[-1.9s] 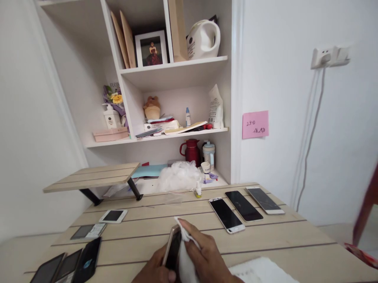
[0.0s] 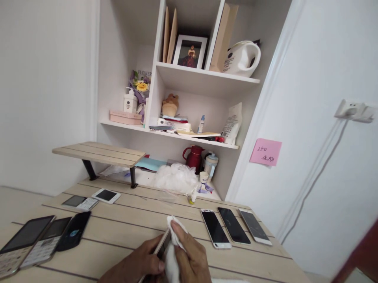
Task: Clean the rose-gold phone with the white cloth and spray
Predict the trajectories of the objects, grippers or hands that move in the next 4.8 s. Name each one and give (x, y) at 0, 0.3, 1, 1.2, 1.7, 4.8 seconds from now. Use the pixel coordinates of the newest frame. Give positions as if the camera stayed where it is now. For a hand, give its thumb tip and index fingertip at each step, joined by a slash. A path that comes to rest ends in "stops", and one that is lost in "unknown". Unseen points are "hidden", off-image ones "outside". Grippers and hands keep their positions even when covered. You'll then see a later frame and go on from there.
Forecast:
white cloth: (172, 253) (175, 257) (183, 257) (192, 256) (182, 253) hidden
left hand: (166, 267)/(178, 249) (166, 268)/(178, 249) (165, 269)/(175, 255) (164, 264)/(175, 244) (156, 229)/(170, 239) unknown
right hand: (178, 249)/(173, 229) (180, 233)/(176, 219) (179, 237)/(173, 218) (189, 223)/(181, 237) (182, 227)/(175, 229) unknown

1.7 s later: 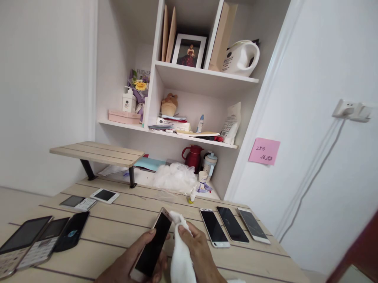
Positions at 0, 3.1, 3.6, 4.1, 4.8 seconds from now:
rose-gold phone: (153, 244) hidden (164, 242) (157, 239) (153, 239)
white cloth: (181, 253) hidden hidden (147, 261) (148, 264)

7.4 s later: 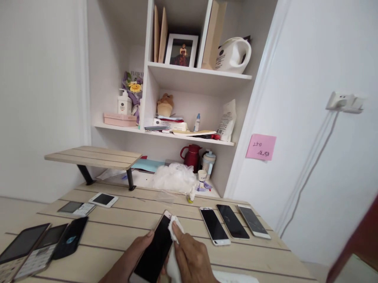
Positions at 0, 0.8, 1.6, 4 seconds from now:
rose-gold phone: (154, 251) (151, 248) (149, 243) (157, 240)
white cloth: (174, 248) (176, 250) (167, 254) (151, 262)
left hand: (158, 232)/(165, 250) (152, 226)/(165, 242) (148, 224)/(160, 234) (151, 226)/(159, 243)
right hand: (178, 249)/(172, 227) (179, 251)/(169, 232) (168, 266)/(157, 248) (160, 269)/(147, 252)

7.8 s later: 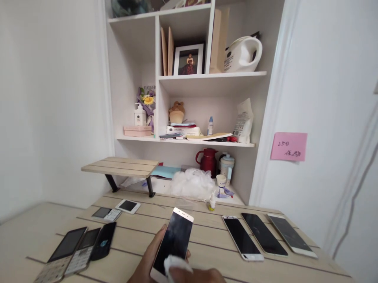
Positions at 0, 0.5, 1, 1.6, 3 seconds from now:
rose-gold phone: (174, 244) (171, 245) (175, 247) (180, 255) (182, 275)
white cloth: hidden hidden (175, 275) outside (200, 266)
left hand: (171, 225)/(183, 238) (168, 225)/(177, 240) (172, 229)/(185, 249) (179, 232)/(189, 255) (185, 245)/(193, 255)

